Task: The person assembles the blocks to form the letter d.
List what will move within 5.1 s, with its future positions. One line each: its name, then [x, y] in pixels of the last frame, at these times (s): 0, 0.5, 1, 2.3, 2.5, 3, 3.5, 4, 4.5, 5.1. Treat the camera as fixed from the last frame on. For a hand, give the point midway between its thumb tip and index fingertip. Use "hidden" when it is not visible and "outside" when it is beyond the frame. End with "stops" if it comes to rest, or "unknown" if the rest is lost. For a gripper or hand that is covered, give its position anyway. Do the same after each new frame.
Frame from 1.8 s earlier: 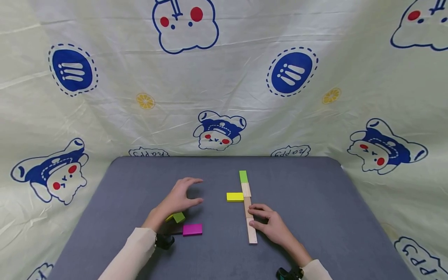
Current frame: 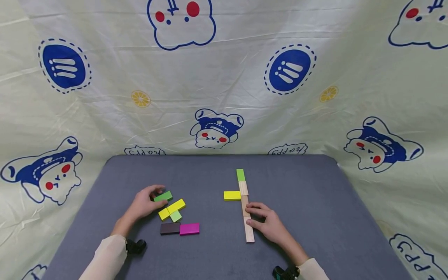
green rectangular block: [163, 197] [163, 197] [163, 197] [173, 188] [176, 187] [188, 189] [203, 196] [212, 199] stops
left hand: [175, 194] [175, 196] [175, 196] [184, 187] [187, 186] [200, 189] [214, 195] [223, 198] stops

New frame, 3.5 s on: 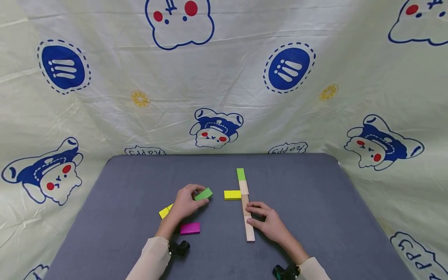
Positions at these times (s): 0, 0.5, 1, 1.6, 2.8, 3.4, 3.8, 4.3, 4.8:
green rectangular block: [203, 195] [212, 199] stops
yellow rectangular block: [171, 207] [171, 207] [171, 207] [171, 207] [180, 203] [172, 202] [171, 203] [171, 200] [173, 195]
left hand: [215, 194] [224, 197] [226, 197] [227, 197] [199, 196] [186, 196] [181, 199] [182, 198] [185, 193]

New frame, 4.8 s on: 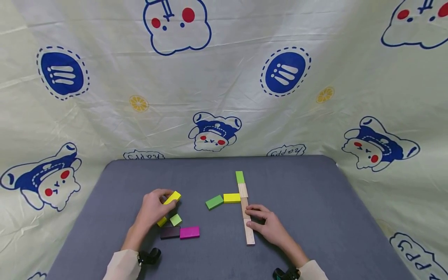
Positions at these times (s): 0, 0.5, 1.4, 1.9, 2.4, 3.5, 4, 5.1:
yellow rectangular block: [172, 199] [177, 199] [192, 209] [198, 213] stops
left hand: [184, 197] [188, 196] [203, 207] [209, 211] [210, 210] [208, 209] [201, 220] [200, 232]

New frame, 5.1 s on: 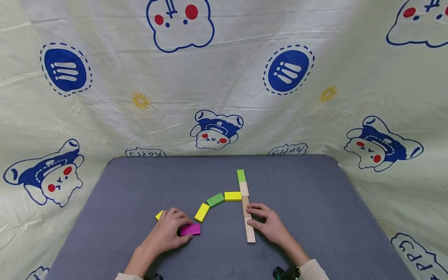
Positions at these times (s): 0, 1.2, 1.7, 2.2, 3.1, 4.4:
magenta rectangular block: [190, 229] [200, 234] [202, 238] [202, 238] [202, 232] [201, 232]
left hand: [201, 230] [209, 233] [211, 237] [206, 234] [205, 226] [184, 225]

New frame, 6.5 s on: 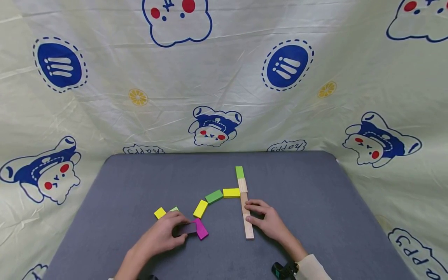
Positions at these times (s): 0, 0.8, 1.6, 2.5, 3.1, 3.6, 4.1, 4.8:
dark purple rectangular block: [187, 229] [203, 234] [213, 236] [218, 241] stops
left hand: [197, 228] [212, 233] [222, 235] [227, 239] [228, 238] [225, 240] [220, 237] [211, 232]

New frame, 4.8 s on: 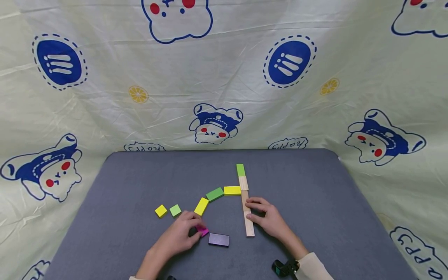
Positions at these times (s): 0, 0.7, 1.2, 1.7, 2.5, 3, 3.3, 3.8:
left hand: [212, 229] [212, 226] [210, 221] [193, 209] [171, 207] [170, 211] [170, 211] [176, 210]

